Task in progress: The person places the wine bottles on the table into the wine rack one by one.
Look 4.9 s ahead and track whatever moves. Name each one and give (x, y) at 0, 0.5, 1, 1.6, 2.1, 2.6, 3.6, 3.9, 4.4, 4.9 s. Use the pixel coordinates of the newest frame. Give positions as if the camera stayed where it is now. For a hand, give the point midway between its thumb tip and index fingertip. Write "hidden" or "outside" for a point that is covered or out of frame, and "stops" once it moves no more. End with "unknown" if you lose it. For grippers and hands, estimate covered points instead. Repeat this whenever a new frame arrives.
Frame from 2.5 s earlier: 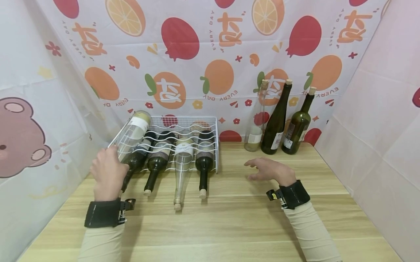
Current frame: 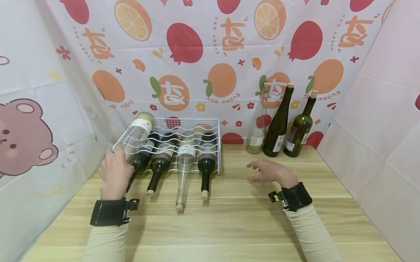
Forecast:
left hand: (113, 162) (111, 162) (112, 164) (111, 165) (111, 165) (123, 149) (181, 177) stops
right hand: (238, 175) (237, 175) (238, 175) (237, 175) (237, 174) (241, 167) (246, 150) (244, 149) (242, 141) (242, 141)

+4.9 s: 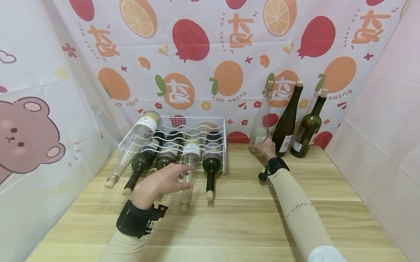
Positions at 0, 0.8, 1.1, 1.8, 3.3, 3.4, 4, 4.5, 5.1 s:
clear wine bottle with white label: (262, 122) (257, 131) (245, 137) (229, 157) (221, 180) (220, 180) (207, 171) (198, 161) (189, 147)
left hand: (183, 179) (184, 180) (186, 180) (191, 176) (195, 177) (194, 176) (181, 169) (171, 161) (162, 151)
right hand: (247, 140) (249, 150) (245, 157) (242, 174) (236, 189) (235, 188) (240, 179) stops

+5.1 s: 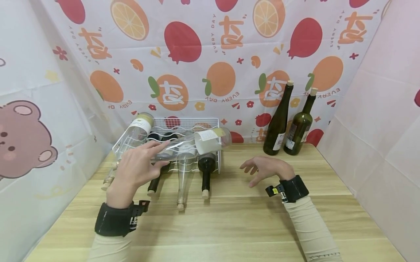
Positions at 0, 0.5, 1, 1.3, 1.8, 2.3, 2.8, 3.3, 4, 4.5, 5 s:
clear wine bottle with white label: (183, 146) (169, 139) (160, 135) (154, 136) (152, 139) (154, 141) stops
left hand: (156, 152) (146, 146) (137, 144) (133, 147) (131, 155) (135, 158) (139, 156) (139, 156) (136, 153) (139, 154) (140, 155)

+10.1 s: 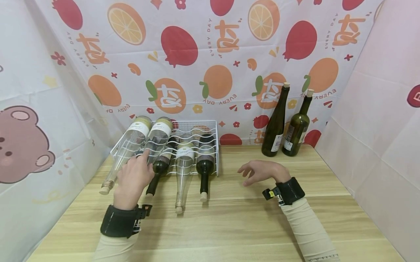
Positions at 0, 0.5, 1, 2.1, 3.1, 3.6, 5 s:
tall tapered dark green wine bottle: (276, 125) (276, 125) (276, 125) (276, 125) (274, 124) (269, 126) (227, 143)
left hand: (138, 159) (141, 153) (160, 155) (167, 160) (166, 158) (166, 158) (170, 151)
right hand: (230, 180) (231, 178) (237, 173) (261, 151) (263, 142) (257, 147) (231, 168)

